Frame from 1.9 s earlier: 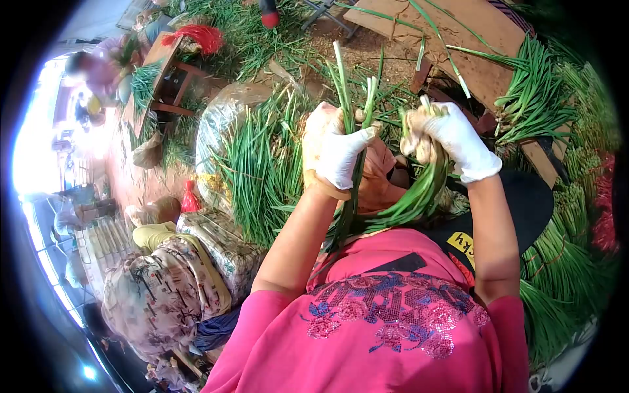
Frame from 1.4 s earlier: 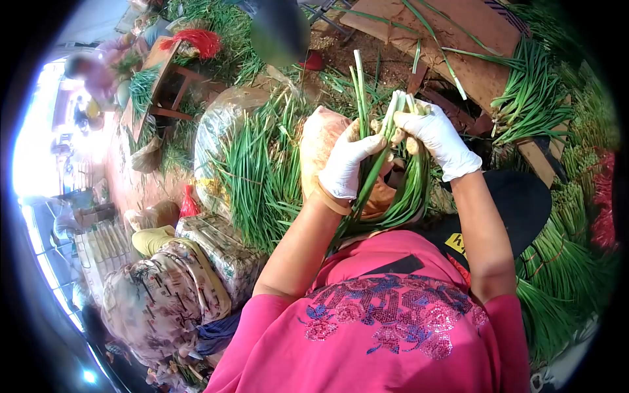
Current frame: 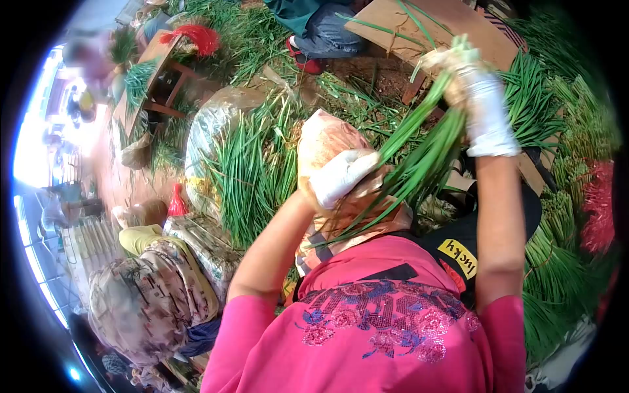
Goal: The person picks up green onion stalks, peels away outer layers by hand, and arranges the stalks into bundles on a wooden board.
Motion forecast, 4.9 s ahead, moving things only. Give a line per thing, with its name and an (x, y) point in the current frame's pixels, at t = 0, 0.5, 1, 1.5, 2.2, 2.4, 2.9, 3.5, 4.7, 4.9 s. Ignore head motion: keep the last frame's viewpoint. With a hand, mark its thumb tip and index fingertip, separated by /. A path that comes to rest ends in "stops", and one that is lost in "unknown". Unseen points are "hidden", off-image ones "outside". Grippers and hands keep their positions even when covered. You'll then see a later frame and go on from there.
bunch of peeled green onions: (432, 138) (474, 105) (481, 124) (503, 109) (520, 97) stops
single green onion stalk: (474, 67) (474, 67) (474, 67) (474, 67) (474, 67) (470, 67) (471, 84) hidden hidden hidden
loose green onion leaf scraps: (418, 25) (418, 25) (418, 25) (418, 25) (438, 43) (436, 58) hidden hidden hidden hidden
left hand: (376, 158)/(378, 177) (352, 83)/(362, 61) (421, 126)/(410, 128) (324, 91)/(324, 82) (435, 25)/(444, 23) (425, 49)/(425, 46) (451, 60)/(448, 48) (228, 163)/(223, 159) (247, 142)/(227, 136) (246, 144)/(235, 142)
right hand: (447, 50)/(440, 51) (505, 27)/(497, 25) (542, 31)/(522, 29) unknown

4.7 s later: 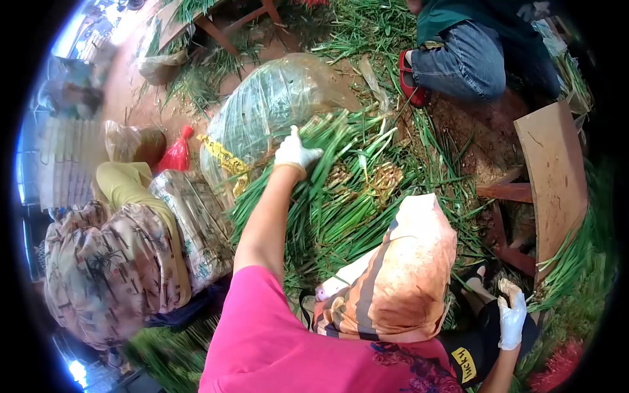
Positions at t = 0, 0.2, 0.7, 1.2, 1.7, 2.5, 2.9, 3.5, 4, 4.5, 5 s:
large bunch of unpeeled green onions: (310, 157) (313, 156) (350, 180) (354, 193) (415, 150) (521, 261) (534, 265) (521, 266) hidden hidden (551, 310)
left hand: (317, 153)/(292, 127) (315, 154)/(299, 140) (366, 195)/(347, 166) (337, 230)/(323, 206) (306, 290)/(301, 271) (496, 316)/(520, 263) (522, 275)/(525, 281) (499, 309)/(497, 300) unknown
right hand: (503, 299)/(505, 287) (505, 297)/(507, 284) (382, 206)/(395, 161) (363, 182)/(376, 164) (527, 82)/(508, 83) (433, 391)/outside (493, 354)/(503, 342) (574, 268)/(558, 242) unknown

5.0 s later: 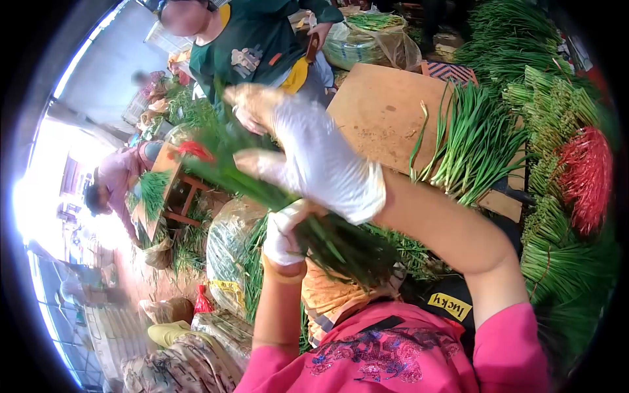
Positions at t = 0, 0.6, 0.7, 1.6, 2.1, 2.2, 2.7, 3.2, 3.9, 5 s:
large bunch of unpeeled green onions: (300, 211) (280, 270) (279, 271) (273, 279) (299, 280) (297, 277) (292, 277) (283, 279) (291, 280) (249, 292)
left hand: (302, 207)/(309, 194) (220, 275)/(220, 266) (220, 273)/(219, 264) (220, 272)/(227, 267) (233, 271)/(236, 269) (233, 271)/(236, 269) (231, 278)/(232, 272) (235, 278)/(230, 268) (239, 283)/(238, 274) (241, 284)/(237, 271)
right hand: (245, 165)/(243, 98) (398, 239)/(395, 231) (351, 250)/(345, 237) (254, 247)/(255, 239) (377, 269)/(368, 263) (391, 240)/(393, 240) (344, 250)/(353, 245) (320, 233)/(320, 229) (369, 217)/(375, 208) (230, 285)/(227, 270)

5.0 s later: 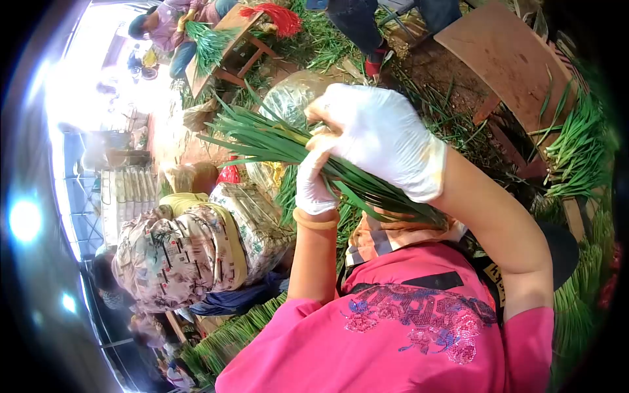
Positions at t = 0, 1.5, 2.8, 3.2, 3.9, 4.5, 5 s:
large bunch of unpeeled green onions: (329, 167) (365, 177) (372, 166) (379, 169) (385, 179) (386, 194) (375, 182)
left hand: (323, 152)/(322, 131) (291, 169)/(298, 170) (304, 178)/(314, 173) (303, 168)/(312, 166) (325, 159)/(344, 156) (318, 133)/(318, 136) (314, 125)/(316, 123)
right hand: (319, 143)/(321, 119) (478, 203)/(476, 188) (474, 196)/(481, 169) (473, 195)/(476, 196) (472, 180)/(464, 181) (451, 181)/(441, 182) (448, 171)/(430, 151)

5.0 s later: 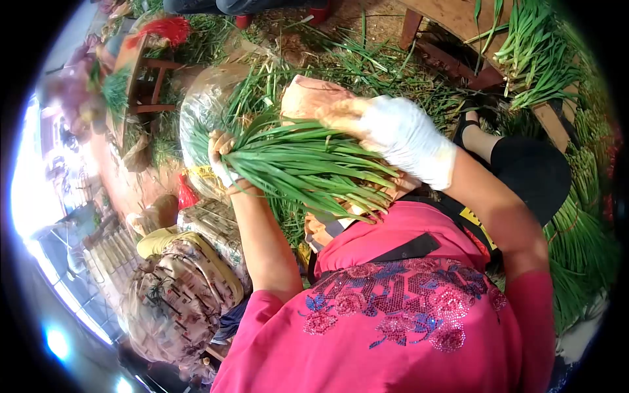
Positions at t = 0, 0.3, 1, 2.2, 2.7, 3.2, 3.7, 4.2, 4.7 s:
large bunch of unpeeled green onions: (300, 165) (295, 161) (299, 156) (306, 150) (319, 153) (312, 131) (314, 155) (317, 198) (351, 190)
left hand: (213, 138)/(213, 137) (201, 131)/(202, 130) (208, 144)/(208, 145) (228, 163)/(238, 155) (234, 157)/(240, 156) (240, 173)/(248, 157) (248, 205)/(251, 200) (230, 233)/(228, 220) (374, 162)/(359, 111)
right hand: (366, 133)/(333, 120) (369, 25)/(352, 30) (489, 14)/(477, 16) (478, 106)/(471, 89) (373, 179)/(362, 167) (462, 152)/(464, 145) (390, 184)/(388, 164) (343, 204)/(321, 183) (449, 122)/(443, 117)

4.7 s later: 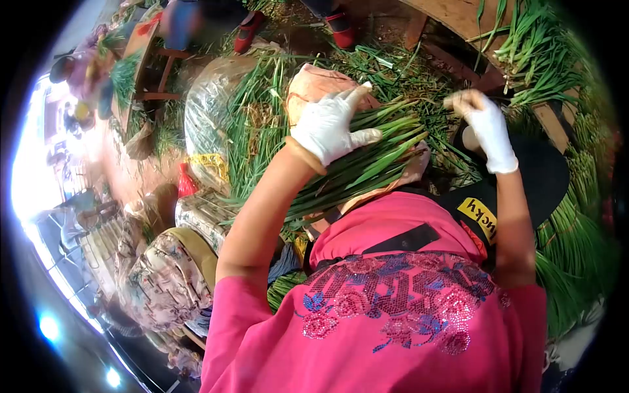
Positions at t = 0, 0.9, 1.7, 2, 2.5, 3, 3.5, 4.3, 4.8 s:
large bunch of unpeeled green onions: (349, 167) (335, 143) (325, 145) (339, 142) (335, 138) (333, 143) (340, 133) (345, 136) (364, 138)
left hand: (375, 137)/(362, 88) (315, 107)/(316, 74) (329, 120)/(310, 83) (317, 134)/(301, 109) (303, 130)/(295, 108) (304, 126)/(297, 107) (305, 128)/(299, 110) (325, 124)/(307, 92) (347, 132)/(333, 97)
right hand: (451, 104)/(445, 101) (389, 110)/(380, 104) (327, 142)/(332, 133) (408, 65)/(395, 72) (343, 80)/(349, 60) (319, 96)/(325, 102) (492, 9)/(483, 10) (444, 102)/(448, 88) (399, 93)/(394, 96)

